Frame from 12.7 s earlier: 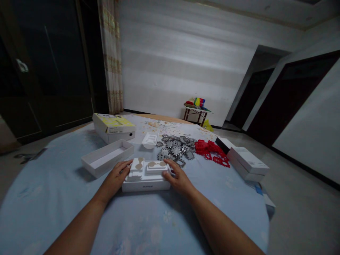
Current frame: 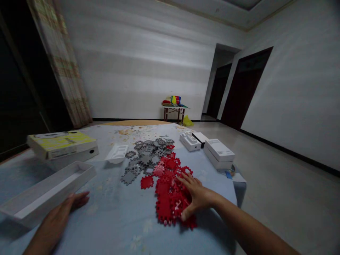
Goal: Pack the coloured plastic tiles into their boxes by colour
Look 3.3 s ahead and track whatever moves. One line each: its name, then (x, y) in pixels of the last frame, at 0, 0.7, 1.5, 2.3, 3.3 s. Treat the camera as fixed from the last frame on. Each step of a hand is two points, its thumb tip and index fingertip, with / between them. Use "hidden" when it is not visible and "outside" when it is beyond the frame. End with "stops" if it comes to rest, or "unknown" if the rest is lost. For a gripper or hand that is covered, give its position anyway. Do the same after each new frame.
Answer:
white box lid: (52, 191) (52, 191) (52, 191) (60, 200) (116, 186)
right hand: (184, 219)/(178, 176) (169, 189)/(171, 169) (174, 151)/(172, 150) (179, 164)/(178, 163) (181, 163)/(178, 163)

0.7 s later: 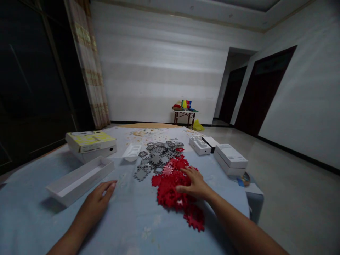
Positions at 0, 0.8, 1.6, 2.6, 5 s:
white box lid: (83, 179) (83, 179) (90, 185) (131, 179) hidden
left hand: (116, 185)/(118, 183) (122, 178)/(122, 172) (97, 184)/(101, 180) (122, 190)/(124, 190) unknown
right hand: (178, 188)/(181, 169) (183, 152)/(182, 151) (188, 165)/(187, 165) (190, 165)/(187, 165) (197, 184)/(199, 182)

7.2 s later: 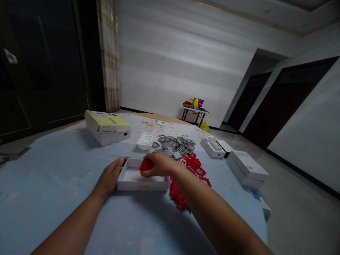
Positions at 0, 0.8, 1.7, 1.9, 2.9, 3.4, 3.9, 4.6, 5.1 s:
small stack of red tiles: (147, 166) (133, 176) (130, 177) stops
handful of red tiles: hidden hidden hidden (183, 185) (186, 179) (183, 175) (193, 167) (184, 173) (182, 181)
right hand: (143, 177)/(144, 165) (141, 176)/(143, 172) (183, 173)/(180, 167) (183, 199)/(177, 177) (187, 191)/(184, 170) (179, 182)/(183, 170) (191, 172)/(192, 160) (181, 177)/(186, 169) (185, 192)/(179, 174)

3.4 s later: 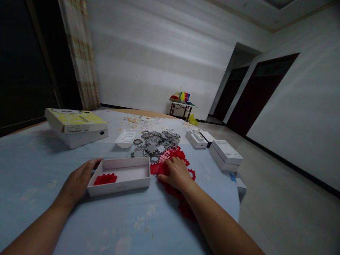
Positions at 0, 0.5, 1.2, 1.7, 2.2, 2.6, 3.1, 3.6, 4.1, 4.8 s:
handful of red tiles: (165, 170) (175, 161) (166, 168) (164, 176) (163, 177) (134, 168) (106, 175) stops
left hand: (93, 162)/(102, 161) (94, 162)/(103, 161) (94, 162)/(103, 161) (94, 162)/(103, 161) (94, 162)/(104, 161) (94, 163)/(105, 162) (93, 164)/(105, 162) (98, 166)/(105, 162) stops
right hand: (160, 178)/(165, 165) (172, 166)/(174, 154) (163, 172)/(168, 164) (166, 186)/(160, 169) (166, 187)/(161, 170) (136, 180)/(128, 161) (108, 189)/(100, 172) (114, 184)/(100, 170) (115, 182)/(109, 161) (160, 158)/(155, 148)

